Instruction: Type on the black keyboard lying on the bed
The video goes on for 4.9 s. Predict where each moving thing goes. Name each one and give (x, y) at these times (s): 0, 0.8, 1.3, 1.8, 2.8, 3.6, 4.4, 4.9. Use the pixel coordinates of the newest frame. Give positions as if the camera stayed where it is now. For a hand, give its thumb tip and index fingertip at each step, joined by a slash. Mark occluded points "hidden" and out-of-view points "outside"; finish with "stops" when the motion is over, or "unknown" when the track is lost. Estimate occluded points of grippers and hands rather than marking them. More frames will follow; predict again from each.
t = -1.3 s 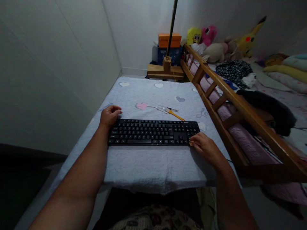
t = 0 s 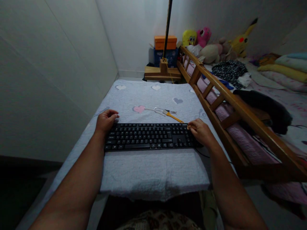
small orange cleaning wad: (189, 128) (193, 143) (193, 144) (195, 130) (200, 145) (198, 135) (200, 138) (205, 149)
right hand: (190, 127)/(187, 127) (195, 143)/(192, 145) (194, 144)/(191, 145) (196, 130)/(193, 130) (202, 145)/(199, 146) (200, 135)/(197, 136) (202, 138)/(199, 139) (206, 149)/(204, 150)

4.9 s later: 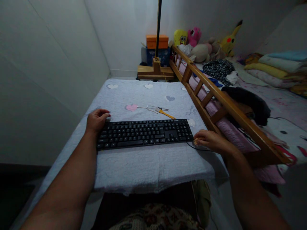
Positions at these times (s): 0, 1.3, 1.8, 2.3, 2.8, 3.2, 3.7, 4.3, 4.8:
small orange cleaning wad: (195, 142) (191, 133) (190, 126) (190, 130) (195, 139) (190, 130) (192, 134) (188, 127) (192, 138)
right hand: (196, 141)/(194, 142) (193, 133)/(190, 133) (191, 126)/(189, 125) (190, 129)/(189, 130) (194, 138)/(193, 139) (190, 130)/(189, 130) (192, 134)/(191, 135) (188, 127)/(187, 127) (193, 138)/(191, 138)

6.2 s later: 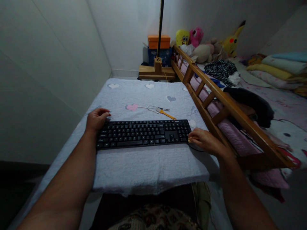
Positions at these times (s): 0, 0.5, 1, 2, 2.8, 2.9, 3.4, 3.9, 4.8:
small orange cleaning wad: (189, 139) (181, 123) (183, 132) (185, 139) (178, 128) (179, 131) (181, 140) (172, 118) (173, 128)
right hand: (190, 140)/(189, 141) (181, 122)/(179, 122) (183, 132)/(181, 133) (186, 139)/(184, 140) (179, 128)/(177, 128) (179, 130)/(177, 130) (182, 140)/(180, 142) (172, 118)/(170, 118) (175, 128)/(173, 130)

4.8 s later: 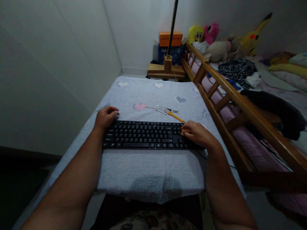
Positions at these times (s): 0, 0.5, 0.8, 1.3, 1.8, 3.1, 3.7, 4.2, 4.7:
small orange cleaning wad: (183, 133) (178, 121) (178, 124) (178, 133) (174, 124) (178, 123) (176, 124) (175, 127) (184, 127)
right hand: (185, 133)/(182, 135) (178, 121)/(176, 120) (178, 125)/(176, 125) (179, 133)/(177, 133) (174, 124)/(172, 125) (179, 123)/(175, 123) (178, 124)/(174, 125) (176, 126)/(173, 126) (185, 127)/(182, 128)

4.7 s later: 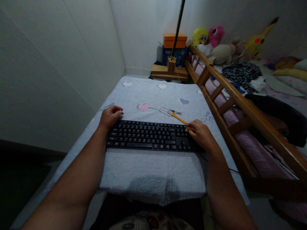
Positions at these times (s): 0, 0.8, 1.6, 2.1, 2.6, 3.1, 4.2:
small orange cleaning wad: (187, 129) (185, 129) (188, 134) (183, 134) (191, 131) (186, 132) (183, 143)
right hand: (189, 129)/(185, 130) (187, 129)/(184, 129) (190, 133)/(187, 134) (184, 134)/(181, 135) (192, 131)/(190, 131) (187, 131)/(184, 131) (185, 143)/(181, 143)

